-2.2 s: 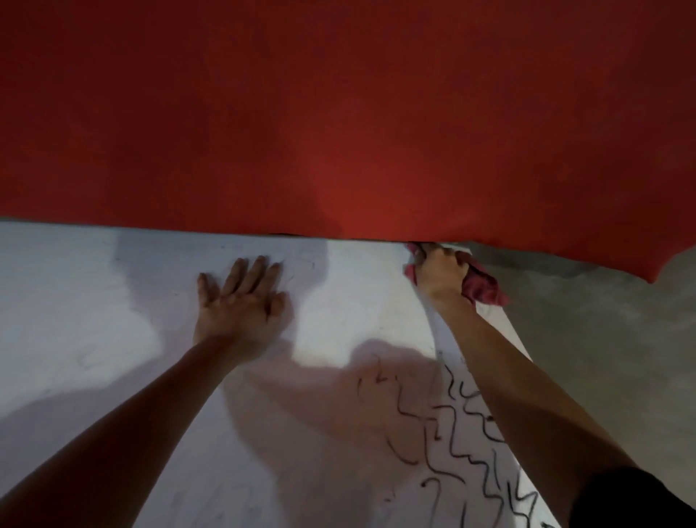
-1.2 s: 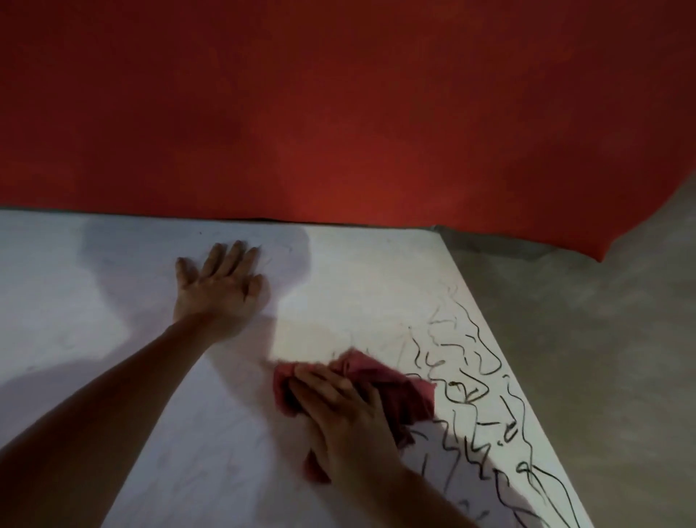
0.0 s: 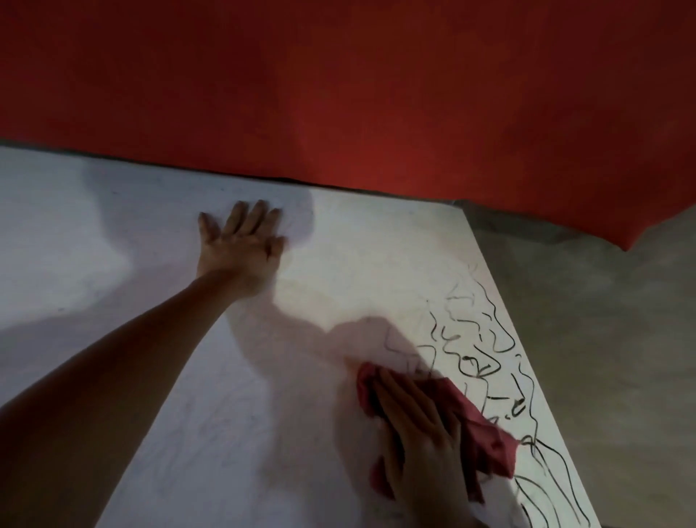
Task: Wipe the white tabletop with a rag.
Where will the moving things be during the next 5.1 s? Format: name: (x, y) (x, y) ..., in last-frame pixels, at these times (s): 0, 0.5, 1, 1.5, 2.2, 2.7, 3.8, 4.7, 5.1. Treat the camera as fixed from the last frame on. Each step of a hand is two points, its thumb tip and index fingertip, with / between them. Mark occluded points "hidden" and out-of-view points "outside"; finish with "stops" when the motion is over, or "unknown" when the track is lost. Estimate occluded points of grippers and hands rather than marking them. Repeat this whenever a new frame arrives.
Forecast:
pink-red rag: (435, 425) (450, 438) (468, 413) (450, 355) (439, 514) (422, 474) (475, 337) (529, 482) (517, 416)
left hand: (275, 233)/(274, 201) (278, 235)/(275, 203) (299, 280)/(291, 234) (309, 309)/(297, 268) (307, 309)/(296, 268) (307, 312)/(296, 270) (309, 310)/(300, 269) (309, 307)/(299, 266) (314, 316)/(299, 269)
right hand: (378, 401)/(364, 376) (392, 421)/(383, 386) (416, 402)/(405, 366) (398, 334)/(400, 299) (376, 504)/(369, 450) (362, 474)/(352, 428) (432, 311)/(428, 288) (462, 456)/(451, 400) (466, 389)/(460, 356)

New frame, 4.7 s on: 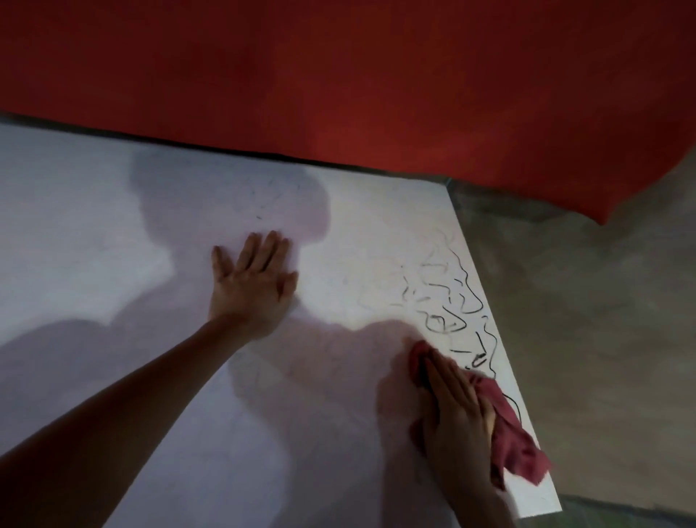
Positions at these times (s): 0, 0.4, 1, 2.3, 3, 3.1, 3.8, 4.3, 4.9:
pink-red rag: (476, 416) (475, 366) (482, 394) (491, 406) (488, 387) (489, 333) (454, 292) (463, 359) (452, 373)
right hand: (420, 395)/(415, 350) (430, 341)/(429, 315) (432, 382)/(427, 346) (435, 375)/(440, 357) (446, 346)/(445, 337) (454, 299)/(458, 289) (418, 268)/(413, 253) (414, 334)/(407, 315) (402, 355)/(393, 333)

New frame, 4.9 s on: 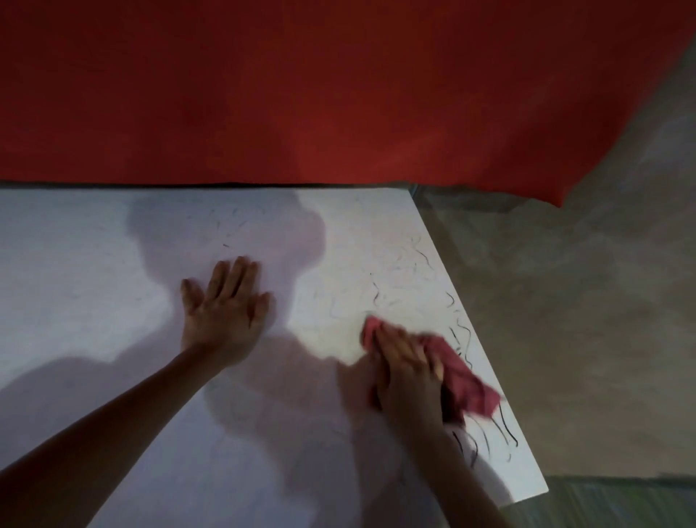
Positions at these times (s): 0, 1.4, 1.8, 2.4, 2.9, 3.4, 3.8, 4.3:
pink-red rag: (428, 371) (468, 327) (495, 372) (515, 468) (412, 483) (475, 490) (462, 338) (494, 388)
left hand: (265, 296)/(253, 260) (266, 297)/(254, 261) (267, 295)/(256, 262) (294, 325)/(290, 285) (294, 340)/(291, 301) (294, 339)/(293, 301) (299, 348)/(289, 317) (297, 341)/(289, 312)
right hand: (378, 361)/(369, 340) (443, 306)/(441, 289) (456, 340)/(451, 324) (476, 433)/(467, 394) (370, 455)/(363, 411) (444, 449)/(448, 404) (460, 318)/(462, 291) (476, 348)/(489, 343)

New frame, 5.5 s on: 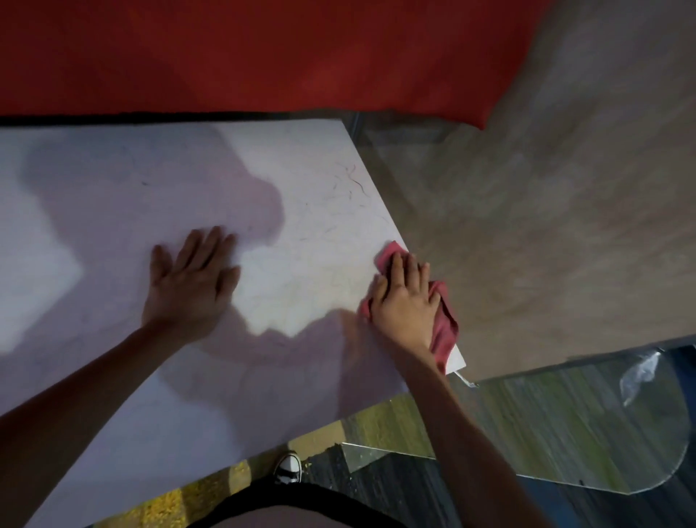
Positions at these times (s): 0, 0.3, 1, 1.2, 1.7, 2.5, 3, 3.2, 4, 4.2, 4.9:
pink-red rag: (413, 307) (292, 358) (267, 315) (255, 277) (181, 201) (96, 317) (266, 354) (309, 333) (355, 205) (346, 178) (361, 196)
left hand: (235, 269)/(230, 234) (228, 268)/(229, 234) (288, 313)/(271, 295) (287, 280)/(265, 257) (209, 202)/(187, 185) (131, 316)/(119, 285) (225, 341)/(234, 295) (121, 302)/(122, 268) (211, 236)/(181, 203) stops
right hand: (385, 276)/(397, 257) (241, 360)/(238, 326) (323, 240)/(303, 229) (329, 220)/(328, 211) (296, 228)/(312, 199) (319, 236)/(317, 216) (256, 282)/(247, 270) (282, 318)/(292, 302) (332, 194)/(350, 166) (329, 173)/(345, 147) (338, 190)/(362, 169)

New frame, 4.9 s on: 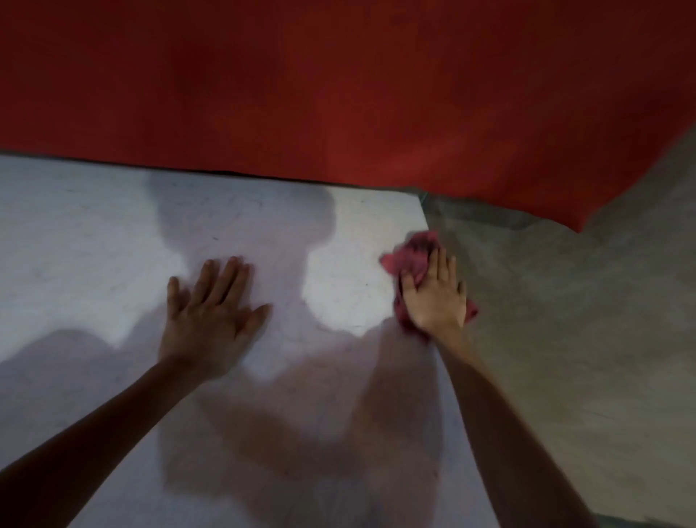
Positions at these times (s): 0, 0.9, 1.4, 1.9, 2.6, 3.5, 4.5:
pink-red rag: (426, 283) (332, 444) (227, 502) (23, 435) outside outside outside
left hand: (265, 308)/(245, 262) (240, 292)/(242, 259) (206, 368)/(220, 327) (59, 416)/(61, 372) outside outside outside
right hand: (403, 273)/(432, 253) (305, 457)/(320, 392) (173, 488)/(224, 424) (353, 411)/(383, 375) (352, 416)/(378, 378) (9, 392)/(36, 339) (7, 388)/(22, 334)

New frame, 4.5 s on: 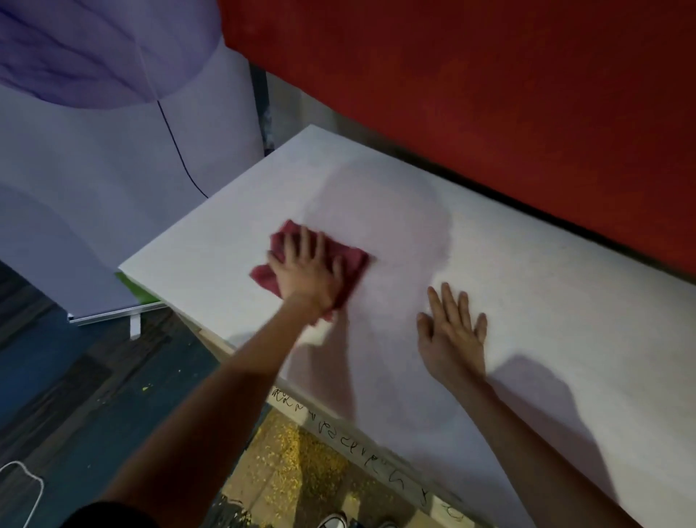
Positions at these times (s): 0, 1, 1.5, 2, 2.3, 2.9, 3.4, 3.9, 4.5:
pink-red rag: (312, 268) (398, 270) (487, 344) (675, 403) (499, 413) (555, 452) (497, 315) (506, 229) (448, 193)
left hand: (336, 255)/(317, 232) (432, 263)/(412, 239) (481, 293)/(477, 273) (433, 296)/(428, 268) (433, 294)/(428, 270) (433, 297)/(430, 270) (455, 289)/(441, 253) (446, 289)/(431, 268) (443, 292)/(432, 273)
right hand: (425, 313)/(432, 284) (543, 334)/(547, 310) (496, 333)/(499, 304) (646, 381)/(679, 379) (484, 430)/(495, 398) (534, 461)/(545, 434) (471, 328)/(482, 318) (484, 234)/(506, 219) (433, 199)/(447, 182)

